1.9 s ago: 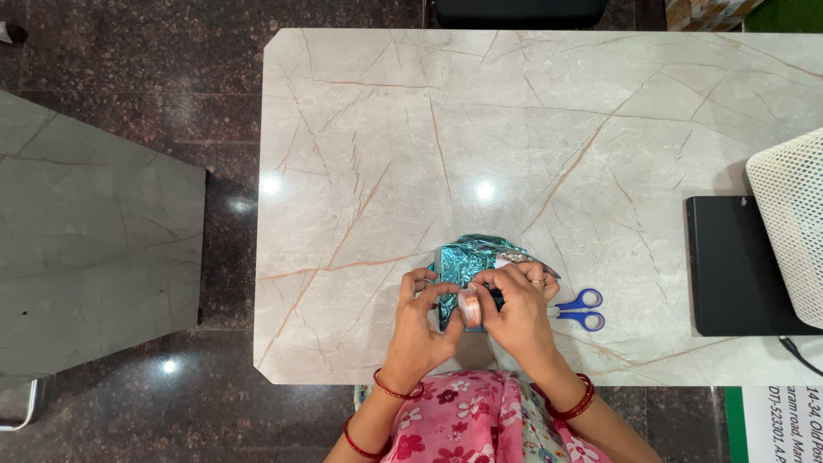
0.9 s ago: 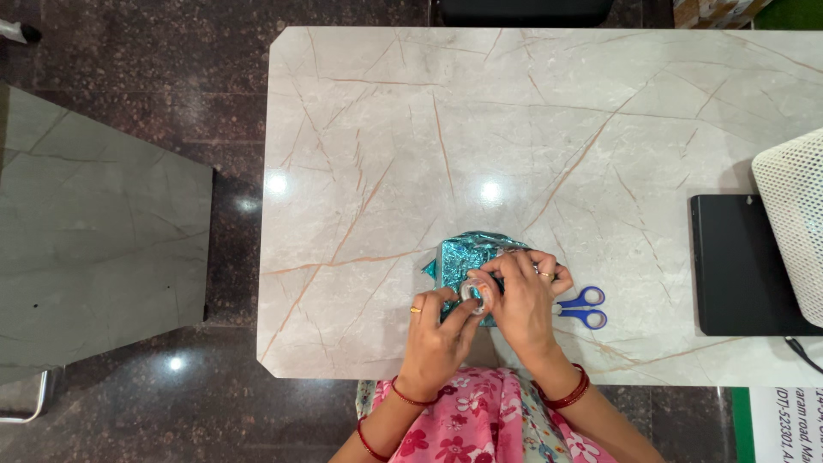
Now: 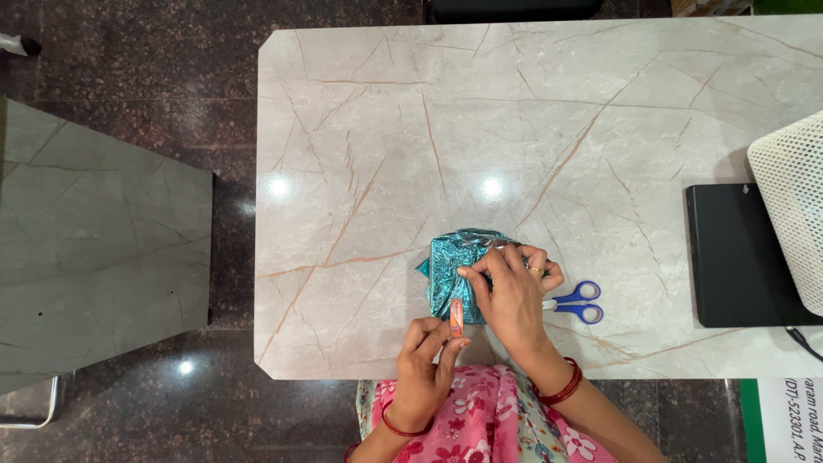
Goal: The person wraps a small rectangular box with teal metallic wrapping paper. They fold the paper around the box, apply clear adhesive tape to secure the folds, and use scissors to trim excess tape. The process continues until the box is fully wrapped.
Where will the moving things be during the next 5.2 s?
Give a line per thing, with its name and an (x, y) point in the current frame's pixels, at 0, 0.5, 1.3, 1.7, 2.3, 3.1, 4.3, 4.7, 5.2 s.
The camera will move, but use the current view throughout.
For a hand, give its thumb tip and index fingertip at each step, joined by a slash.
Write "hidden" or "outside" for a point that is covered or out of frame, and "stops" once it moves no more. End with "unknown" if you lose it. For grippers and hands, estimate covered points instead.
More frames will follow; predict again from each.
box in teal metallic wrapping paper: (473, 273) (470, 272) (471, 274) (475, 278) (470, 288) (469, 292) (481, 277) stops
roll of clear tape: (457, 318) (453, 320) (450, 291) (439, 271) (453, 237) (452, 240) (464, 285) (460, 303) (442, 323)
left hand: (464, 340)/(455, 326) (455, 343)/(451, 329) (449, 323)/(450, 292) (440, 309)/(442, 265) (450, 312)/(453, 297) (448, 296)/(439, 283) (447, 291)/(446, 278) (452, 293)/(454, 259) (448, 296)/(455, 287)
right hand: (461, 271)/(478, 274) (459, 271)/(468, 269) (472, 289)/(453, 276) (446, 304)/(447, 276) (462, 254)/(456, 244) (459, 256)/(453, 247) (472, 302)/(465, 291) (461, 326)/(457, 312) (465, 338)/(452, 321)

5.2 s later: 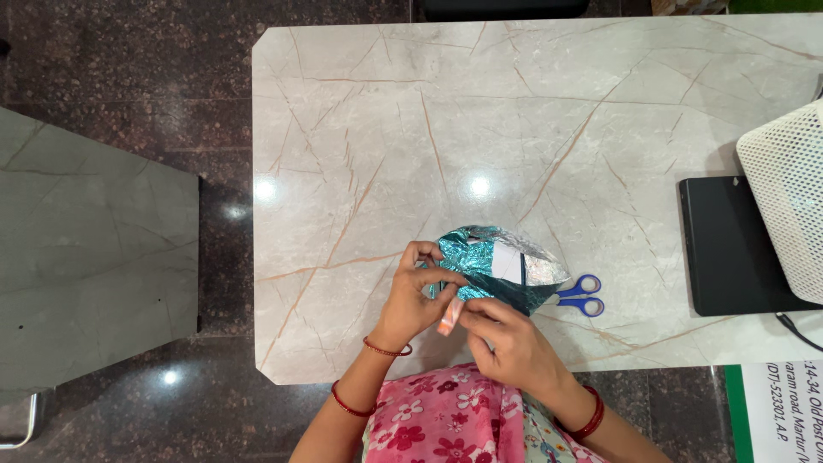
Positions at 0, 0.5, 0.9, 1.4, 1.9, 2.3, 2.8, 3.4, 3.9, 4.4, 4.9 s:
roll of clear tape: (451, 316) (444, 325) (445, 323) (463, 326) (466, 323) (465, 323) (469, 312) (472, 320) (456, 326) stops
left hand: (455, 290)/(462, 280) (456, 285)/(459, 276) (456, 285)/(459, 275) (455, 288)/(458, 270) (454, 301)/(466, 293) (457, 302)/(461, 291) (454, 305)/(459, 289) (451, 316)/(463, 298) (448, 321)/(457, 302) (447, 319)/(458, 304) (443, 312)/(458, 304)
right hand: (474, 330)/(461, 313) (473, 277)/(480, 269) (472, 269)/(480, 265) (470, 266)/(478, 264) (471, 266)/(479, 264) (470, 264)/(480, 263) (476, 267)/(463, 261) (455, 271)/(461, 261) (454, 285)/(465, 262) (453, 288)/(475, 260) (466, 259)/(483, 256)

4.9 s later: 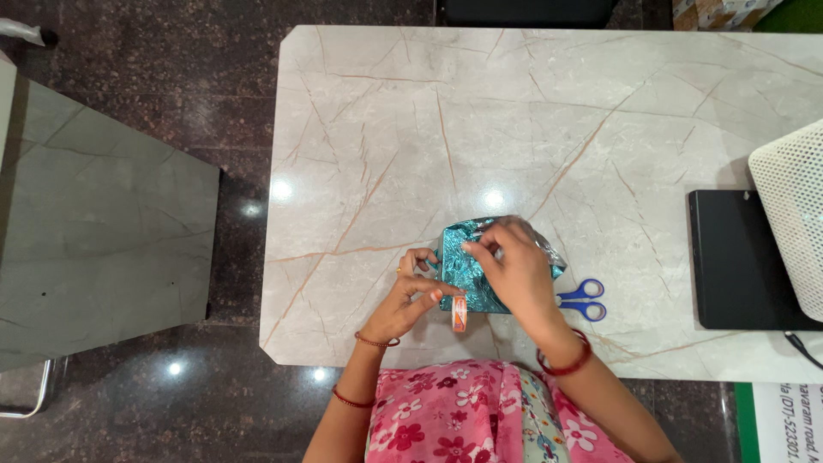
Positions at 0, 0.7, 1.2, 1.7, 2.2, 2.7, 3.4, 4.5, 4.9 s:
roll of clear tape: (459, 314) (457, 316) (458, 312) (439, 290) (430, 286) (421, 287) (423, 290) (415, 287) (417, 299)
blue-handled scissors: (570, 300) (570, 300) (570, 300) (561, 296) (613, 334) (519, 322) (494, 306) (624, 273) (579, 278)
left hand: (443, 298)/(459, 292) (485, 335)/(436, 279) (473, 314)/(439, 275) (455, 306)/(416, 274) (435, 289)/(435, 272) (422, 293)/(428, 272) (425, 295)/(426, 271) (422, 284)/(432, 261) (420, 301)/(427, 285)
right hand: (470, 249)/(487, 247) (501, 332)/(498, 286) (465, 296)/(478, 237) (588, 306)/(585, 283) (622, 347)/(614, 337) (566, 345)/(544, 358) (526, 323)/(520, 334) (626, 311)/(603, 303) (580, 307)/(600, 301)

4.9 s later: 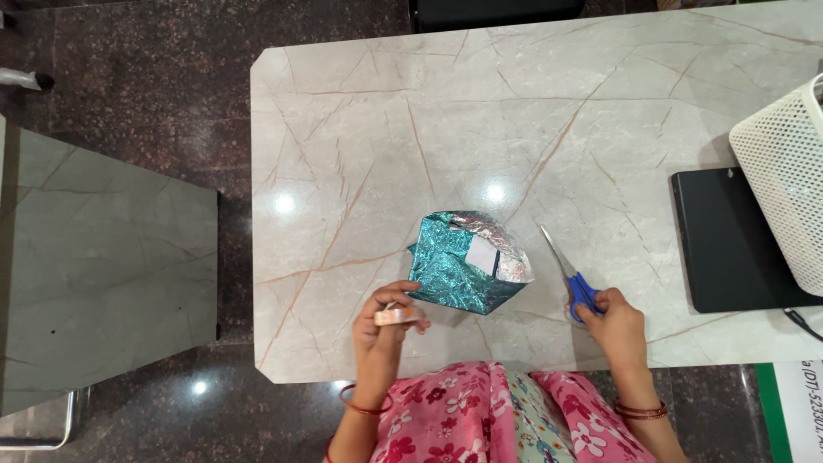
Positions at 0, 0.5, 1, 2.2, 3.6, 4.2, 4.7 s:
box in teal metallic wrapping paper: (465, 262) (465, 262) (465, 262) (465, 262) (455, 283) stops
roll of clear tape: (399, 315) (436, 334) (446, 340) (465, 357) (495, 362) (488, 372) (484, 355)
left hand: (402, 316)/(407, 300) (437, 318)/(447, 313) (446, 325)/(453, 321) (458, 362)/(465, 337) (435, 286)/(409, 269) (432, 300)/(434, 285) (431, 297)/(429, 290)
right hand: (578, 306)/(598, 298) (510, 337)/(500, 319) (476, 346)/(469, 330) (489, 344)/(493, 334) (505, 339)/(503, 340) (494, 346)/(492, 349) (487, 327)/(487, 337)

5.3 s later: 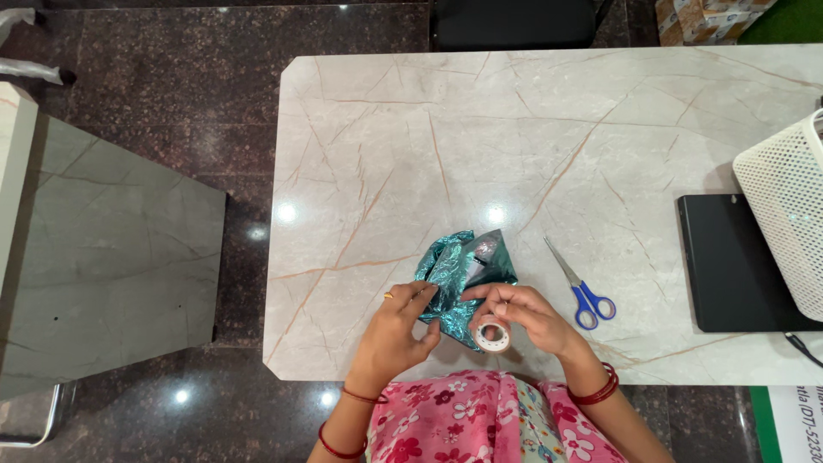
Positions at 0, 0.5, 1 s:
roll of clear tape: (492, 334) (491, 320) (513, 331)
left hand: (436, 322)/(435, 288) (438, 313)/(444, 293) (452, 314)/(452, 296)
right hand: (498, 305)/(480, 316) (496, 288)/(493, 298) (513, 299)/(500, 307)

